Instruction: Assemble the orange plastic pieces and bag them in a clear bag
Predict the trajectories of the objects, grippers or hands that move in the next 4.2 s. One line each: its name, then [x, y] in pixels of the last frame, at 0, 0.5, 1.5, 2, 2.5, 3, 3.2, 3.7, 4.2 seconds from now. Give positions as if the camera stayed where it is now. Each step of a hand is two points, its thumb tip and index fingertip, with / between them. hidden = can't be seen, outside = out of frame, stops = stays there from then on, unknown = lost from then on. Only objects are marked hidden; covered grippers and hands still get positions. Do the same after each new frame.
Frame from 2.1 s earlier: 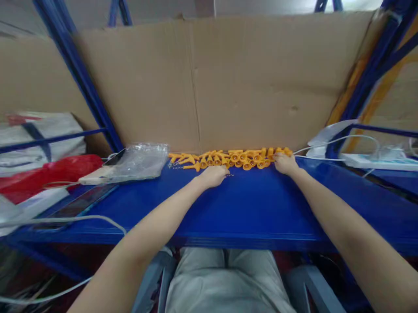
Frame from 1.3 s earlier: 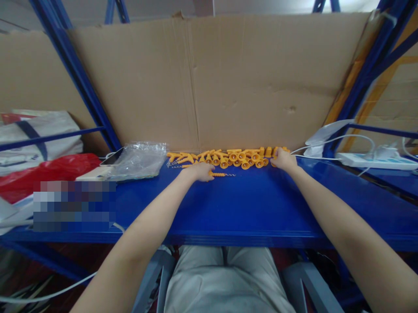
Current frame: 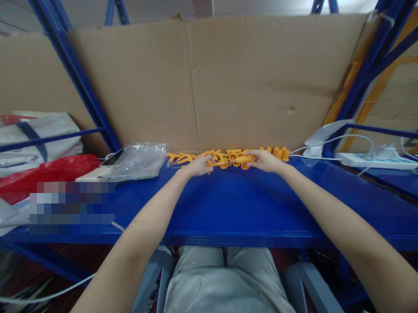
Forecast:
orange plastic corkscrew sleeve: [245, 159] [243, 159] [237, 160] [235, 158] stops
left hand: [211, 168]/[214, 164] [211, 168]/[214, 163] [219, 163]/[220, 160] [222, 161]/[219, 157] stops
right hand: [248, 164]/[241, 156] [245, 164]/[240, 156] [240, 165]/[236, 157] [240, 153]/[239, 158] [238, 156]/[240, 159] [238, 155]/[237, 156] [238, 158]/[239, 156] [239, 156]/[237, 156] [239, 160]/[238, 156]

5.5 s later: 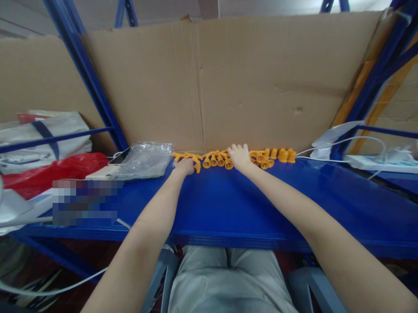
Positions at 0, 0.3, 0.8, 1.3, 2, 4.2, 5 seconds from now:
orange T-handle corkscrew: hidden hidden hidden hidden hidden [208, 146] [212, 154]
orange plastic corkscrew sleeve: hidden hidden hidden hidden [282, 156] hidden [265, 146]
left hand: [194, 168]/[195, 166] [192, 165]/[193, 161] [200, 163]/[203, 158] [202, 161]/[204, 153] [204, 161]/[205, 159] [207, 149]/[207, 148] [211, 154]/[211, 155]
right hand: [232, 151]/[228, 152] [231, 155]/[226, 151] [233, 163]/[224, 154] [263, 149]/[259, 141] [282, 159]/[280, 153] unknown

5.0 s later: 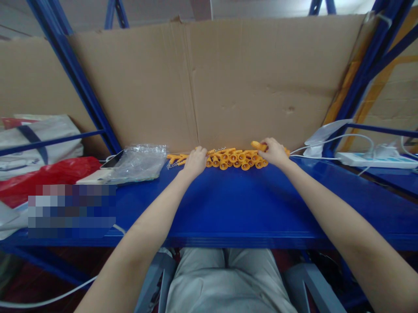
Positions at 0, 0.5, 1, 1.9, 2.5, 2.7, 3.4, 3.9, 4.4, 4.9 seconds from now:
orange T-handle corkscrew: [207, 155] [214, 160] stops
orange plastic corkscrew sleeve: [259, 146] [240, 160] [239, 159] [238, 160] [238, 158] [237, 158] stops
left hand: [206, 155]/[206, 156] [210, 163]/[208, 163] [209, 162]/[209, 162] [219, 162]/[220, 158] [220, 161]/[219, 159] [220, 161]/[219, 159] stops
right hand: [259, 151]/[259, 145] [241, 163]/[237, 158] [239, 163]/[236, 157] [239, 164]/[235, 159] [238, 163]/[235, 155] [240, 164]/[236, 155] [240, 162]/[237, 156] [238, 153]/[240, 158] [236, 158]/[241, 160] [236, 154]/[236, 160]

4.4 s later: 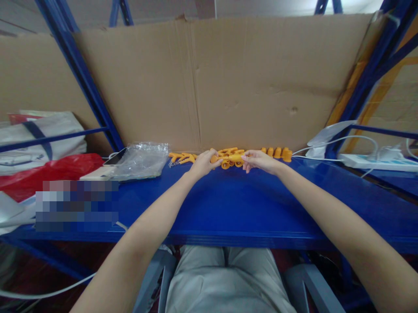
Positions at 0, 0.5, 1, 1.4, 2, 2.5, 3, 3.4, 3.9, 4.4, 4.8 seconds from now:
orange T-handle corkscrew: [218, 158] [218, 158] [219, 159] [218, 159] [218, 158] [218, 157] [219, 158] [218, 158] [219, 158] [221, 152] [219, 141]
orange plastic corkscrew sleeve: [236, 158] [236, 157] [238, 159] [237, 157] [237, 156] [236, 156] [236, 157] [236, 156] [236, 157] [238, 152] [232, 142]
left hand: [220, 160]/[217, 158] [222, 160]/[218, 158] [223, 161]/[219, 159] [223, 160]/[219, 158] [223, 159]/[218, 158] [223, 159]/[218, 158] [222, 159]/[218, 157] [222, 160]/[217, 158] [223, 160]/[219, 158] [214, 153]/[212, 142] [189, 164]/[190, 157]
right hand: [238, 158]/[242, 159] [238, 154]/[238, 159] [241, 146]/[241, 165] [240, 159]/[242, 157] [239, 158]/[241, 155] [239, 156]/[240, 154] [237, 151]/[243, 162] [238, 160]/[240, 155] [238, 155]/[241, 161] [241, 150]/[245, 154] [231, 145]/[234, 141]

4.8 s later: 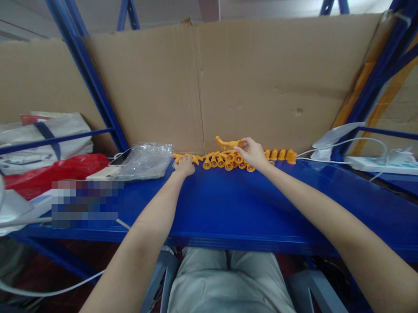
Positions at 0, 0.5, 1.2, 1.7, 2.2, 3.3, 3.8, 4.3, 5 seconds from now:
orange T-handle corkscrew: hidden hidden [189, 153] [196, 154] [204, 155] [212, 174] [216, 179] [220, 180] [222, 157]
orange plastic corkscrew sleeve: [291, 157] [291, 157] [291, 157] hidden hidden [290, 165] [283, 166] [282, 166] [273, 153]
right hand: [234, 147]/[238, 142] [224, 153]/[221, 151] [228, 158]/[222, 153] [280, 147]/[275, 141] unknown

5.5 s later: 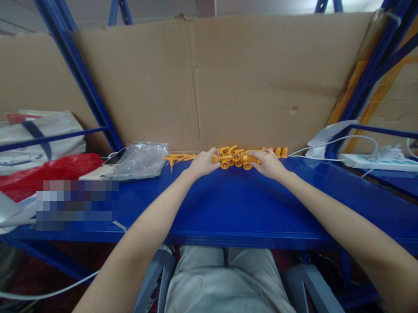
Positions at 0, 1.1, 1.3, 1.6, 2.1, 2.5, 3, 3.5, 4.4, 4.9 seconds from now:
orange plastic corkscrew sleeve: [251, 159] [239, 157] stops
right hand: [250, 161]/[244, 155] [238, 159]/[231, 153] [238, 161]/[232, 156] [238, 162]/[233, 157] [240, 161]/[239, 155] [242, 148]/[243, 159] [243, 149]/[243, 160] [243, 158]/[240, 152] [241, 158]/[240, 153] [242, 150]/[244, 161]

